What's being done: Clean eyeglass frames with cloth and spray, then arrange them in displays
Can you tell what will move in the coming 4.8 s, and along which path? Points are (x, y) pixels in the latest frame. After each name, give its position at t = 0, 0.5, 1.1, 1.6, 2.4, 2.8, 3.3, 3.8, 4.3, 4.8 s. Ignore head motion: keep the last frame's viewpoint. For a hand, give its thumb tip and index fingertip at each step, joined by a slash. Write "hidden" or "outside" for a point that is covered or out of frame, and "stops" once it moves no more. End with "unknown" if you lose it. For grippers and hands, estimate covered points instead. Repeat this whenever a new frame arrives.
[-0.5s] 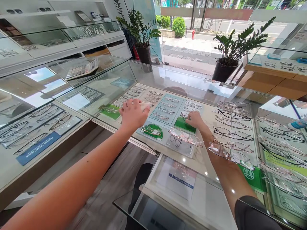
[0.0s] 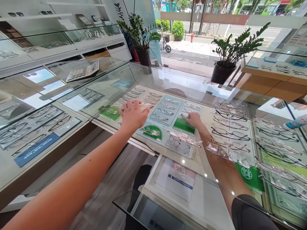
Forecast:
bunch of black eyeglass frames: (186, 116) (186, 122) (175, 200) (194, 147) (188, 119) (189, 122) (193, 122) stops
right hand: (188, 119)/(188, 120) (187, 126)/(187, 127) (183, 203)/(184, 201) (199, 148)/(203, 147) (192, 122)/(193, 124) (191, 124)/(191, 124) (168, 199)/(167, 192) unknown

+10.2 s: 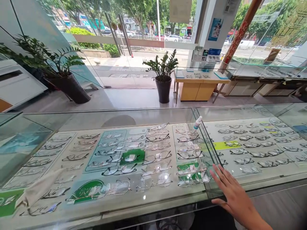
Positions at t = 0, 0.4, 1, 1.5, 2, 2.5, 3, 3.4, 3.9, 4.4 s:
thin metal-rimmed eyeglasses: (193, 178) (193, 178) (193, 178) (198, 178) (158, 143) (160, 141) (161, 139) (163, 140) (168, 139) (162, 141)
right hand: (211, 194)/(210, 171) (211, 190)/(211, 167) (210, 185)/(217, 160) (209, 183)/(218, 160) (177, 167)/(176, 159) (162, 152)/(161, 150) (165, 148)/(165, 148) (183, 137)/(185, 128) (172, 143)/(181, 135) (166, 150)/(165, 141)

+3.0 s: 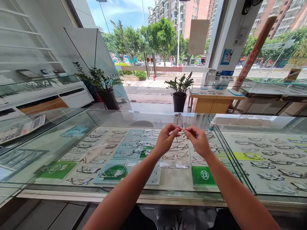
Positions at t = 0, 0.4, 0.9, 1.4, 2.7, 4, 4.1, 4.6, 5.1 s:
small spray bottle with blue label: (212, 124) (212, 124) (212, 124) (212, 124) (212, 122) (160, 129) (165, 132) (170, 134) (175, 139)
thin metal-rimmed eyeglasses: (181, 126) (182, 127) (186, 127) (181, 128) (257, 117) (190, 127) (186, 131) (180, 130) (189, 129)
left hand: (180, 129)/(178, 132) (181, 130)/(179, 134) (181, 130)/(179, 133) (176, 126)/(174, 129) (212, 123)/(206, 117) (156, 113)/(163, 135) (164, 116)/(167, 137) (177, 124)/(172, 141) (185, 132)/(174, 145)
right hand: (184, 131)/(183, 134) (199, 124)/(201, 118) (189, 133)/(197, 124) (184, 135)/(184, 128) (239, 117)/(236, 112) (190, 130)/(184, 134) (188, 132)/(182, 137) (182, 137)/(177, 145) (190, 128)/(185, 132)

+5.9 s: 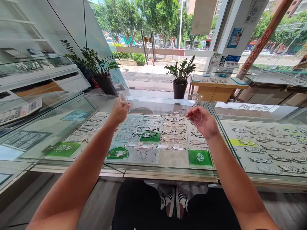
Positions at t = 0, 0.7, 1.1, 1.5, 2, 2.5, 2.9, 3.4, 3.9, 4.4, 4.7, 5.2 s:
small spray bottle with blue label: (123, 101) (116, 113) stops
beige cleaning cloth: (92, 135) (92, 135) (92, 135) (83, 132) (80, 128) (153, 121) (175, 116) (173, 116) (177, 128) (187, 119) (184, 114) (176, 105)
thin metal-rimmed eyeglasses: (197, 111) (193, 114) (192, 115) (192, 115) (192, 116) (190, 118) (188, 115) (189, 111) (193, 111) (203, 105) (207, 103) (204, 104)
left hand: (130, 105)/(127, 103) (125, 118)/(118, 113) (104, 137)/(99, 131) (100, 130)/(91, 131) (94, 111)/(95, 117) (162, 108)/(159, 110) (174, 113)/(175, 108) (172, 116)/(173, 112) (177, 121)/(178, 122) (183, 124)/(184, 125) (176, 113)/(180, 113) (166, 103)/(165, 103)
right hand: (199, 107)/(193, 113) (195, 109)/(191, 114) (194, 111)/(190, 116) (195, 111)/(190, 115) (194, 112)/(190, 116) (192, 112)/(188, 117) (188, 113)/(182, 115) (187, 113)/(181, 113) (190, 116)/(185, 118) (202, 106)/(197, 106) (207, 103)/(200, 102) (202, 105)/(196, 106)

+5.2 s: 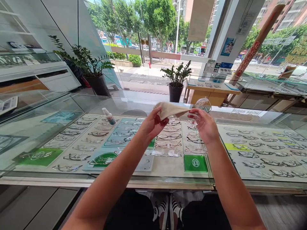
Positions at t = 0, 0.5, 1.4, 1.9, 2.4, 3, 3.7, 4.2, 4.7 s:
beige cleaning cloth: (173, 110) (172, 118) (172, 115) (174, 117) (177, 117) (175, 118) (175, 121) (176, 118) (173, 121)
thin metal-rimmed eyeglasses: (201, 109) (179, 121) (177, 120) (175, 121) (177, 122) (177, 122) (177, 123) (177, 122) (175, 125)
left hand: (163, 107)/(161, 107) (173, 113)/(174, 115) (173, 118)/(175, 112) (178, 120)/(179, 121) (179, 123)/(179, 121) (181, 125)/(177, 121) (175, 115)/(176, 125) (180, 124)/(178, 120) (174, 114)/(174, 123)
right hand: (199, 110)/(193, 110) (185, 121)/(179, 127) (183, 124)/(179, 130) (179, 127)/(175, 134) (180, 125)/(176, 133) (179, 127)/(177, 135) (179, 127)/(176, 135) (180, 126)/(178, 133) (176, 129)/(174, 137)

